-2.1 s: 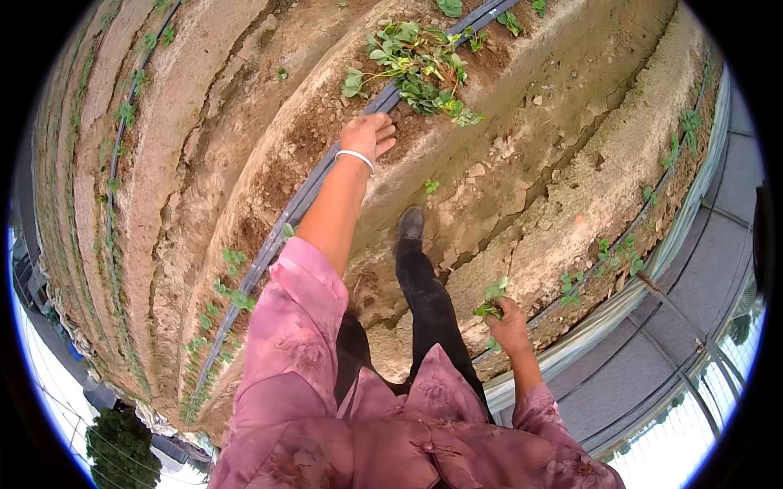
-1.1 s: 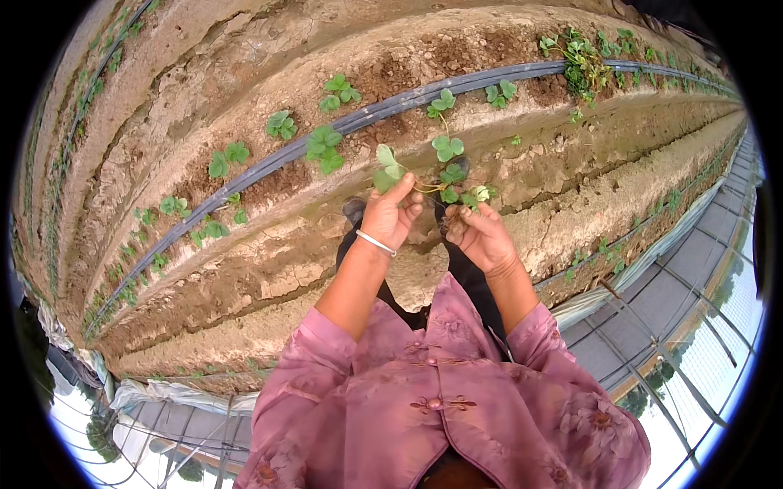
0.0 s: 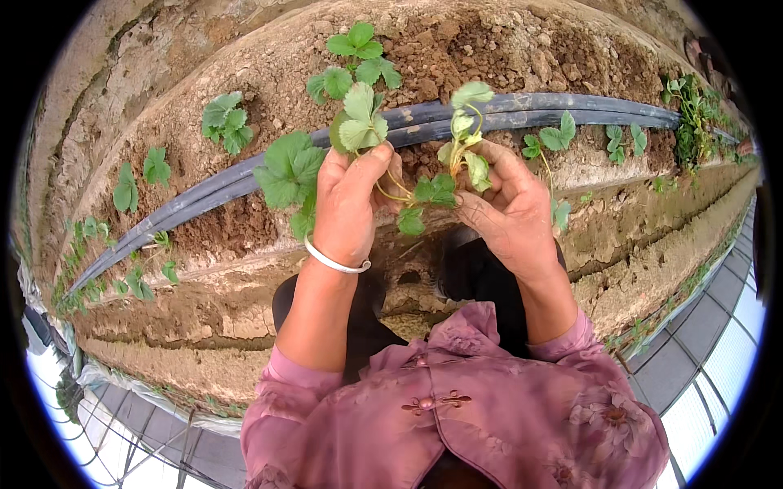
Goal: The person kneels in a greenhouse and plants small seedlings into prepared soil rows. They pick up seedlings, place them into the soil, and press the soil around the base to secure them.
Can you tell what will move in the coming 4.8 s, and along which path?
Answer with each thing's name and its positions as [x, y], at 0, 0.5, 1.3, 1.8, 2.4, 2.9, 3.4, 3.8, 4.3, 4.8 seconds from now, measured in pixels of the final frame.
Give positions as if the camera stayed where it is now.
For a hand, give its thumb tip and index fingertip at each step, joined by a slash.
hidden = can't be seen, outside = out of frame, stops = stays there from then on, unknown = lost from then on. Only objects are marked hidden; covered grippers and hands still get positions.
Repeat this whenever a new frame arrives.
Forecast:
small strawberry seedling with curled pale leaves: [455, 153] [468, 134] [428, 157] [416, 174] [406, 167] [359, 142] [302, 157] [376, 190] [234, 244] [214, 236]
left hand: [382, 146]/[387, 144] [409, 162]/[411, 155] [443, 178]/[437, 155] [434, 164]/[425, 156] [411, 158]/[408, 142] [398, 199]/[395, 148] [288, 174]/[327, 159] [411, 229]/[422, 180] [254, 236]/[253, 228] [224, 225]/[218, 221]
right hand: [456, 199]/[460, 153] [487, 169]/[474, 141] [453, 185]/[455, 162] [444, 190]/[445, 159] [437, 182]/[438, 164] [387, 151]/[385, 125] [347, 176]/[337, 142] [402, 198]/[390, 173] [275, 248]/[251, 225] [230, 200]/[226, 200]

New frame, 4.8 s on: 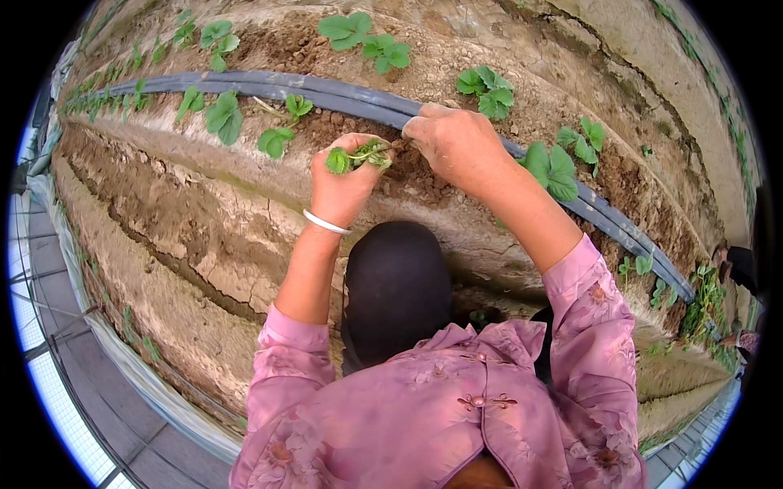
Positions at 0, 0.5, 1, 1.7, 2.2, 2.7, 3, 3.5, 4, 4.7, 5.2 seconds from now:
small strawberry seedling with curled pale leaves: [362, 156] [384, 163] [387, 157] [381, 160] [381, 161] [398, 140] [400, 140] [397, 154] [402, 146] stops
left hand: [387, 156]/[383, 148] [380, 166]/[381, 150] [384, 166]/[381, 150] [384, 169]/[378, 150] [380, 164]/[374, 150] [390, 144]/[384, 146] [387, 145]/[386, 145] [378, 137]/[381, 133] [382, 166]/[382, 140] [384, 155]/[382, 133] [393, 162]/[378, 127]
right hand: [426, 142]/[419, 139] [432, 146]/[434, 128] [426, 192]/[417, 154] [417, 156]/[409, 138] [405, 159]/[400, 153] [405, 174]/[418, 166] [410, 167]/[413, 160] [403, 160]/[408, 142] [402, 152]/[413, 147] [430, 166]/[435, 145] [414, 168]/[420, 154]

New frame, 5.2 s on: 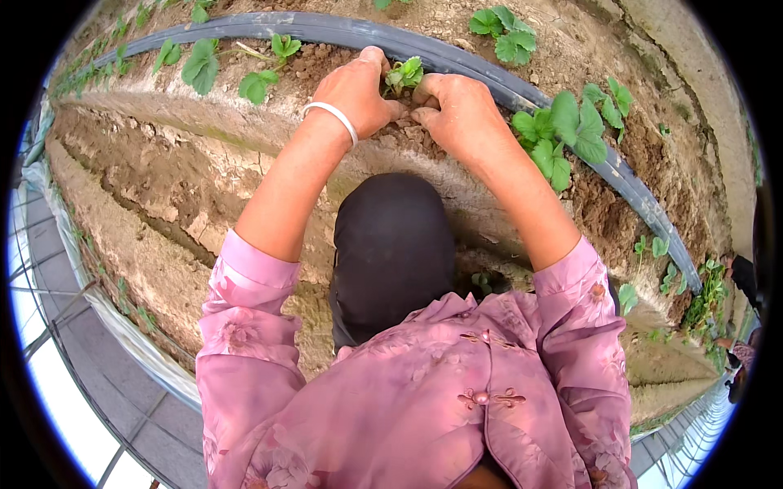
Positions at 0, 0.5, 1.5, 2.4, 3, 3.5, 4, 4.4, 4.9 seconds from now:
leafy strawberry seedling with bushy roots: [658, 336] [658, 336] [658, 336] [658, 336] [664, 328] [647, 320] [665, 217] [533, 154] [344, 90]
left hand: [394, 106]/[378, 68] [390, 97]/[390, 79] [369, 96]/[366, 80] [284, 83]/[277, 68] [323, 159]/[316, 156] [327, 175]/[323, 173] [513, 272]/[520, 251] [543, 211]/[554, 204] [381, 140]/[392, 119]
right hand: [418, 113]/[425, 97] [435, 105]/[433, 95] [413, 100]/[407, 96] [666, 276]/[664, 275] [673, 328]/[673, 333] [671, 336]/[672, 333] [698, 273]/[699, 258] [599, 245]/[591, 227] [422, 149]/[436, 90]

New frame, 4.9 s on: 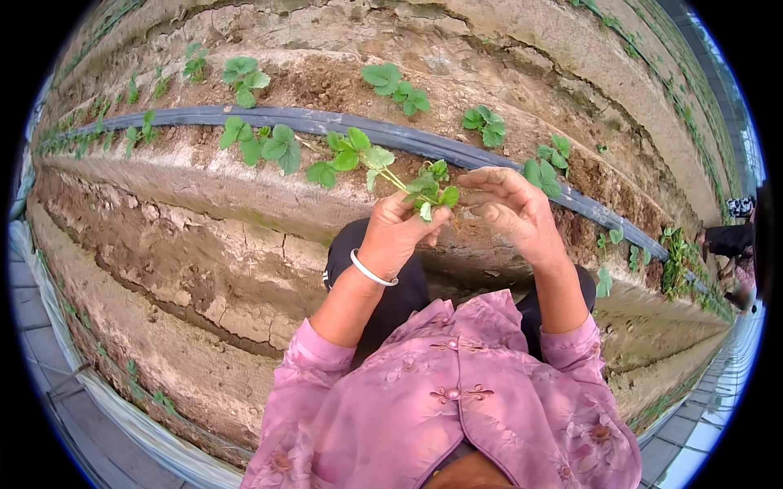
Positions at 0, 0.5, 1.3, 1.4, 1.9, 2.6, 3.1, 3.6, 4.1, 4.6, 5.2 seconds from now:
leafy strawberry seedling with bushy roots: [398, 181] [319, 175] [234, 80] [246, 72] [296, 46] [332, 60] [345, 69] [344, 70] [343, 69] [344, 68] [336, 72]
left hand: [443, 212]/[444, 199] [363, 186]/[368, 177] [266, 81]/[267, 83] [279, 76]/[278, 79] [316, 66]/[310, 65] [331, 90]/[333, 76] [328, 88]/[339, 77] [329, 89]/[344, 78] [329, 90]/[340, 77] [328, 90]/[343, 75] [324, 92]/[336, 78]
right hand: [481, 212]/[475, 180] [377, 201]/[378, 183] [348, 107]/[341, 108] [346, 111]/[343, 112] [347, 113]/[344, 111] [358, 118]/[349, 109] [357, 112]/[344, 107] [353, 110]/[340, 106] [356, 107]/[352, 98] [358, 113]/[360, 101] [342, 115]/[347, 109]

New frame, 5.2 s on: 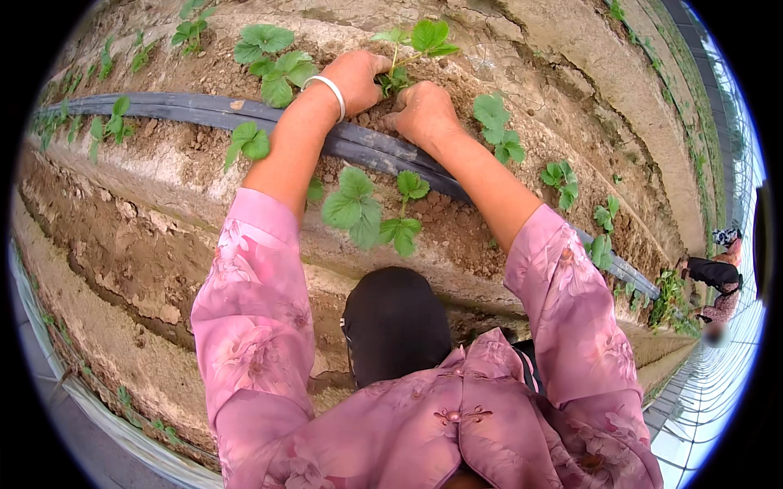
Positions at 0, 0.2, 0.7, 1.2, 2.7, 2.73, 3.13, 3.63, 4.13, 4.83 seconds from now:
left hand: [374, 88]/[390, 71] [369, 94]/[377, 68] [387, 96]/[381, 64] [364, 93]/[377, 75] [383, 93]/[372, 79] [383, 93]/[372, 78] [380, 102]/[378, 82] [374, 96]/[381, 82] [377, 103]/[381, 84] [366, 95]/[378, 81]
right hand: [394, 123]/[399, 114] [392, 121]/[403, 111] [450, 110]/[461, 92] [419, 90]/[406, 72] [399, 105]/[410, 86] [398, 106]/[407, 84] [414, 94]/[414, 88] [410, 90]/[407, 84] [399, 99]/[400, 87] [414, 96]/[413, 88]

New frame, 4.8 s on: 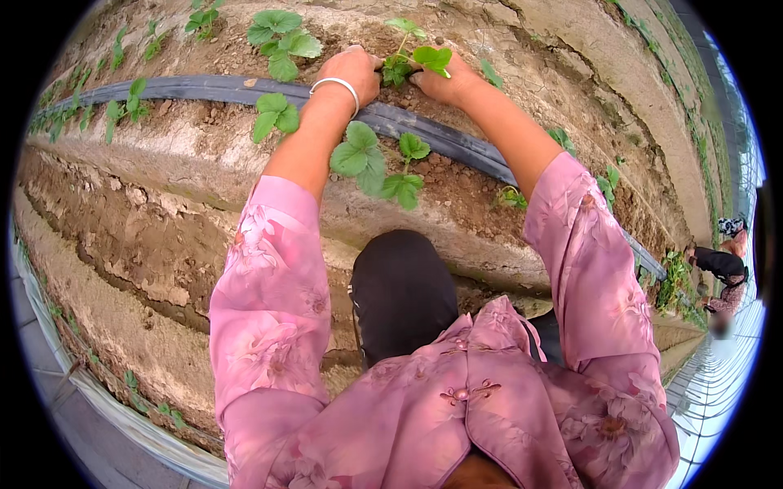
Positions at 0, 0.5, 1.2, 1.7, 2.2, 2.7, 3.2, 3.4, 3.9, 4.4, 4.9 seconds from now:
long-stemmed strawberry seedling with yellowish leaf: hidden hidden hidden [661, 307] [661, 307] [661, 307] [661, 313] [665, 316] [687, 309] [678, 269] [648, 252]
left hand: [368, 75]/[379, 62] [371, 73]/[374, 64] [465, 74]/[459, 72] [590, 275]/[594, 274] [571, 269]/[570, 270] [565, 266]/[566, 267] [565, 265]/[563, 267] [568, 263]/[566, 266] [572, 267]/[572, 269] [644, 284]/[645, 265] [630, 254]/[633, 247]
right hand: [414, 75]/[413, 68] [489, 80]/[478, 67] [638, 282]/[634, 283] [634, 311]/[633, 310] [646, 314]/[645, 313] [646, 308]/[648, 313] [649, 312]/[649, 309] [652, 315]/[652, 312] [674, 307]/[677, 303] [659, 272]/[665, 266] [645, 269]/[647, 247]

